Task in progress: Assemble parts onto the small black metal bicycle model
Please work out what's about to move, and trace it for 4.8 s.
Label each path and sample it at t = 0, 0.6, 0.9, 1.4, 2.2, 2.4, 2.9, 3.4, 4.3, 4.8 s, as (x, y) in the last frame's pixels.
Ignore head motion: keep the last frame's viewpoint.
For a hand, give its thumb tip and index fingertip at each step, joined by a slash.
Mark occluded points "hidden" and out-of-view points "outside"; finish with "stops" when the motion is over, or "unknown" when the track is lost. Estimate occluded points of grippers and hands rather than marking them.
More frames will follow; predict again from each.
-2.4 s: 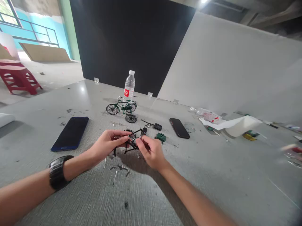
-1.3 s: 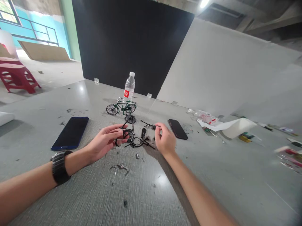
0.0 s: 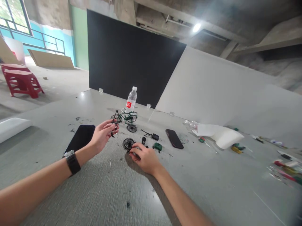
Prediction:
small black metal bicycle frame: (115, 123) (120, 130) (119, 129) (119, 132) (127, 136) (124, 132) (123, 134) stops
left hand: (116, 125)/(116, 121) (122, 133)/(123, 129) (121, 133)/(122, 129) (121, 131)/(122, 128) (126, 137)/(130, 134) (124, 134)/(127, 131) (125, 135)/(127, 132) stops
right hand: (132, 154)/(130, 152) (159, 141)/(156, 139) (163, 150)/(160, 147) (146, 139)/(143, 137) (141, 146)/(139, 143) (138, 149)/(137, 145) (145, 149)/(140, 146) (133, 155)/(128, 150) (145, 151)/(152, 153) (147, 144)/(146, 139)

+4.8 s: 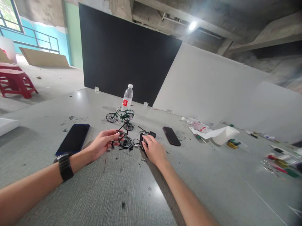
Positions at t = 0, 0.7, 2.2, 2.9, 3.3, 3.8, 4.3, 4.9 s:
small black metal bicycle frame: (119, 133) (120, 133) (120, 137) (119, 137) (120, 136) (126, 140) stops
thin black rod-shaped bicycle part: (143, 129) (143, 129) (142, 130) (147, 127) (134, 139) (134, 145) stops
left hand: (121, 134)/(123, 132) (122, 135)/(124, 133) (123, 135)/(126, 134) (123, 135)/(125, 135) (123, 134)/(125, 134) (125, 141)/(130, 137) (127, 148)/(132, 141) (127, 147)/(131, 140)
right hand: (144, 142)/(143, 136) (144, 141)/(146, 133) (147, 137)/(143, 132) (148, 135)/(145, 129) (138, 140)/(136, 139) (135, 147)/(135, 148) (133, 150)/(133, 153) (132, 151)/(134, 155)

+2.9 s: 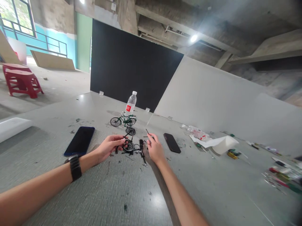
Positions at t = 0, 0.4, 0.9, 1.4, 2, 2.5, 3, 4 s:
small black metal bicycle frame: (123, 141) (124, 141) (129, 145) (131, 146) (131, 146) (131, 146) (131, 150) (131, 152)
thin black rod-shaped bicycle part: (149, 133) (136, 144) (137, 150) (136, 150) (136, 151) (135, 151) (134, 153) (134, 155)
left hand: (127, 140)/(129, 140) (127, 138)/(128, 139) (129, 146)/(133, 142) (131, 153)/(135, 146) (130, 151)/(134, 145) (130, 150)/(134, 145) (131, 155)/(135, 150) (132, 157)/(134, 153)
right hand: (149, 140)/(146, 135) (140, 145)/(139, 144) (138, 152)/(137, 153) (135, 155)/(136, 158) (135, 156)/(136, 160) (133, 156)/(133, 159) (131, 159)/(131, 163) (130, 162)/(130, 165)

